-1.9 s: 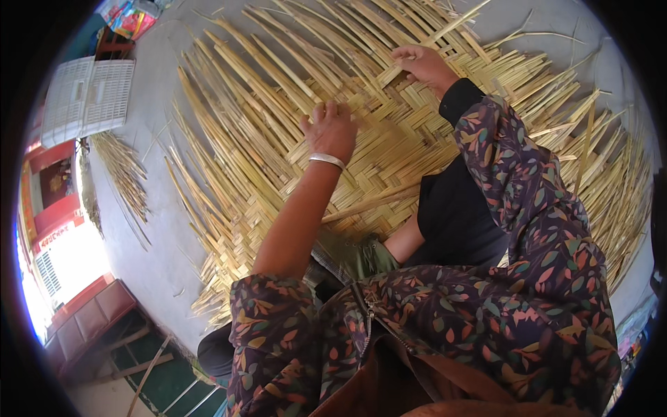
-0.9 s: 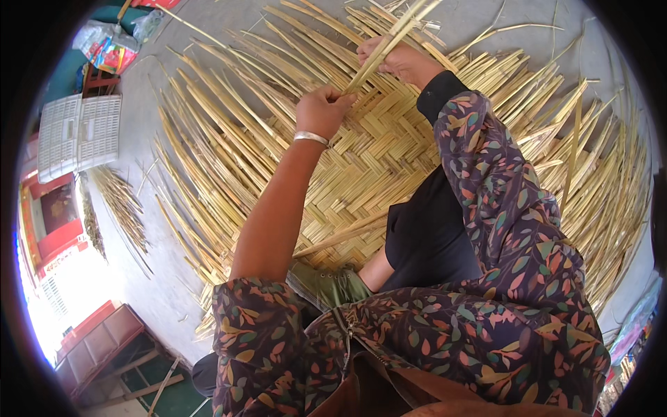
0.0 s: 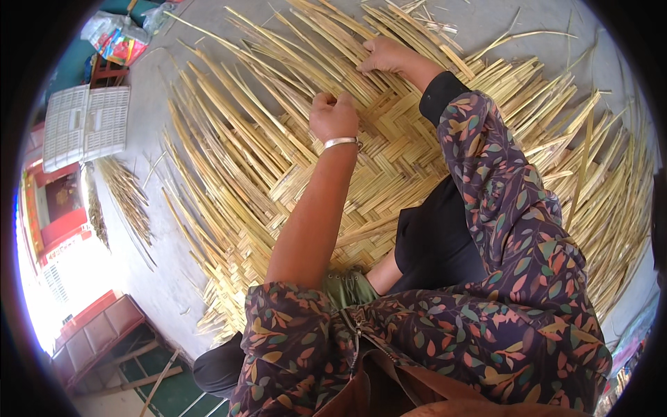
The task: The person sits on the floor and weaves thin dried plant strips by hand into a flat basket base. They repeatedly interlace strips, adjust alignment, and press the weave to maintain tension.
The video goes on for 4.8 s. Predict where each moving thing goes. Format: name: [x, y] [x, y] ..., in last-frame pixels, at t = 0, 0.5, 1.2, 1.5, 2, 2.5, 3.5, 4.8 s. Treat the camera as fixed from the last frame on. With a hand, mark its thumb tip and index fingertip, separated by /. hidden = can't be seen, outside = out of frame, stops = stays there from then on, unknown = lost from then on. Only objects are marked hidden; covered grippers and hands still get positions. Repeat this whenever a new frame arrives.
pale yellow flat reed strip: [336, 88] [361, 79] [392, 77] [396, 81] [409, 66] [413, 52] [417, 66] hidden
left hand: [344, 92]/[344, 99] [360, 92]/[356, 96] [363, 99]/[359, 98] [367, 102]/[358, 100] [403, 72]/[396, 66] [409, 65]/[399, 67] [403, 68]/[402, 72] [364, 233]/[358, 219]
right hand: [357, 68]/[363, 63] [359, 50]/[356, 45] [403, 59]/[399, 56] [406, 64]/[403, 62] [427, 47]/[419, 45] [437, 28]/[431, 30] [400, 35]/[395, 34] [421, 156]/[419, 136]

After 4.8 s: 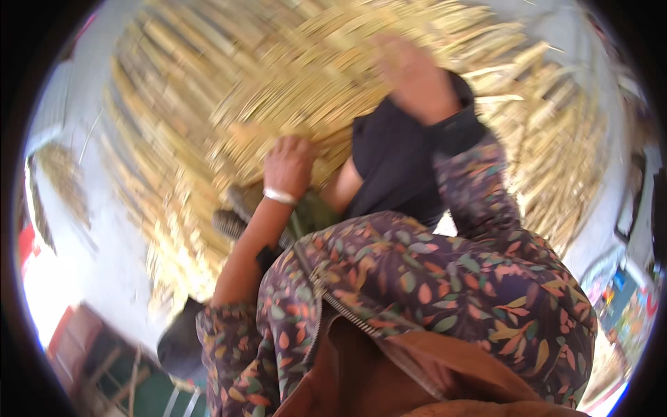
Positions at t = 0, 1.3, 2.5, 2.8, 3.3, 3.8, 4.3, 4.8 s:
long golden reed strip: [323, 140] [263, 60] [319, 62] stops
narrow olive-tan reed strip: [537, 86] [537, 86] [537, 86] [515, 113] [516, 125] [491, 140] stops
long tapered beige reed strip: hidden hidden hidden hidden hidden hidden [526, 188] [542, 149]
left hand: [317, 156]/[310, 143] [219, 113]/[215, 113] [217, 142]/[211, 147] [216, 144]/[213, 149] [204, 144]/[204, 152] [218, 148]/[218, 156] [215, 147]/[215, 156] [217, 142]/[219, 148]
right hand: [380, 66]/[377, 49] [335, 134]/[333, 129] [369, 87]/[364, 73] [500, 113]/[513, 109] [513, 104]/[505, 104] [513, 143]/[518, 145] [519, 186]/[519, 187] [551, 128]/[544, 128]

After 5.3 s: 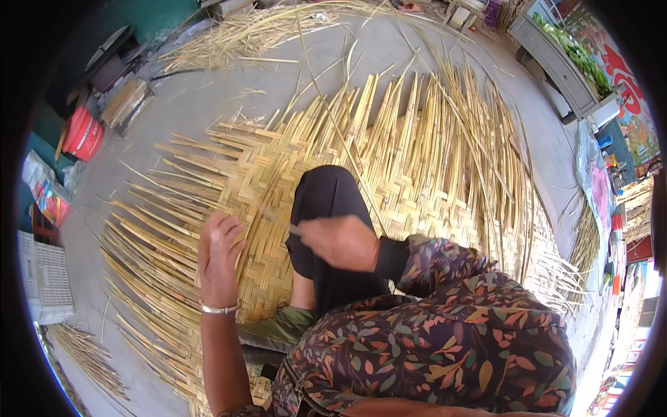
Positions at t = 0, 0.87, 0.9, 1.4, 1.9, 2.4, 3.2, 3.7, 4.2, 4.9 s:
long tapered beige reed strip: [292, 228] [139, 320] [145, 308] [192, 368] [200, 375] [199, 324] [195, 327] [188, 332] [162, 314] [154, 311]
left hand: [212, 228]/[222, 213] [60, 358]/[60, 346] unknown
right hand: [309, 243]/[307, 234] [314, 255]/[310, 252] [308, 245]/[304, 243] [230, 201]/[210, 206] [203, 297]/[204, 297] [213, 302]/[212, 299] [210, 228]/[210, 229] [213, 200]/[210, 202] [210, 201]/[207, 207] [164, 288]/[166, 281]

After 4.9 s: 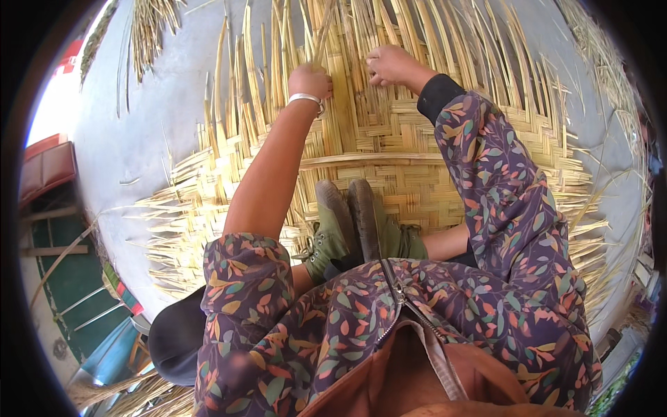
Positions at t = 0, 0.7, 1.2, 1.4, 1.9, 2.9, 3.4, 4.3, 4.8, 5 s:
long tapered beige reed strip: [316, 60] [317, 89] [323, 93] [326, 94] [326, 99] [328, 106] [334, 97] [322, 104] [307, 109] [308, 109]
left hand: [321, 71]/[324, 70] [321, 70]/[325, 70] [333, 92]/[335, 88] [338, 89]/[345, 80] [333, 74]/[348, 73] [334, 104]/[339, 91] [343, 90]/[349, 76] [341, 85]/[344, 90] [307, 114]/[288, 118] [311, 105]/[297, 120]
right hand: [366, 66]/[368, 65] [363, 66]/[373, 64] [367, 61]/[382, 65] [370, 57]/[381, 65] [372, 63]/[384, 58] [373, 65]/[384, 61] [366, 40]/[366, 35] [448, 33]/[441, 32] [443, 89]/[436, 89] [445, 93]/[437, 92]

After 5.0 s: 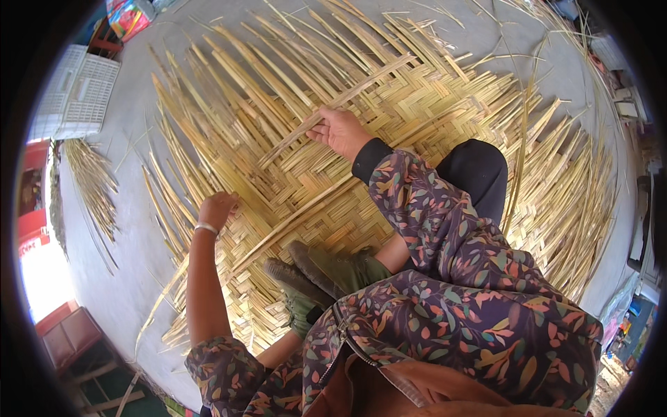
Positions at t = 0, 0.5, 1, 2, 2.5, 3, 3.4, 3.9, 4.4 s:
long tapered beige reed strip: [231, 198] [227, 207] [232, 203] [277, 154] [254, 187] [254, 195] [253, 198] [246, 201] [244, 198]
left hand: [234, 191]/[233, 207] [226, 214]/[222, 212] [237, 199]/[227, 213] [289, 154]/[274, 159] [278, 144]/[272, 157] [274, 151]/[274, 163] [275, 153]/[274, 165] [280, 152]/[276, 166] [270, 152]/[270, 149]
right hand: [321, 107]/[317, 110] [336, 102]/[330, 101] [345, 84]/[346, 90] [339, 73]/[332, 85] [276, 63]/[283, 75] [264, 94]/[274, 86] [263, 82]/[263, 80] [264, 71]/[258, 74] [350, 93]/[346, 92]

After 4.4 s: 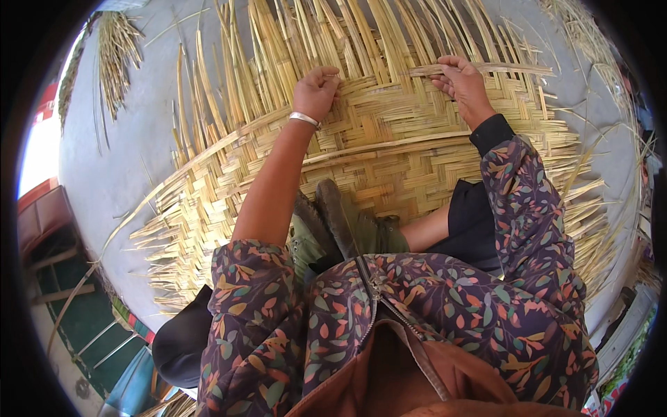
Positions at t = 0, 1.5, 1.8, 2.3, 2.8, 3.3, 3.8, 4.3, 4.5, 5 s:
long tapered beige reed strip: [289, 111] [345, 87] [340, 90] [326, 96] [332, 88] [329, 82] [331, 84] [353, 86] stops
left hand: [339, 76]/[338, 73] [410, 71]/[389, 74] [401, 59]/[385, 64] [378, 55]/[363, 51] [394, 63]/[386, 60] [384, 70]/[375, 69] [377, 72]/[373, 69] [438, 68]/[427, 58] [444, 67]/[427, 66] [428, 52]/[419, 58]
right hand: [443, 64]/[438, 61] [473, 39]/[466, 42] [415, 25]/[411, 28] [393, 39]/[396, 30] [447, 16]/[440, 7] [466, 59]/[462, 56] [456, 59]/[452, 56] [497, 56]/[488, 59] [495, 49]/[484, 55] [437, 38]/[438, 37]

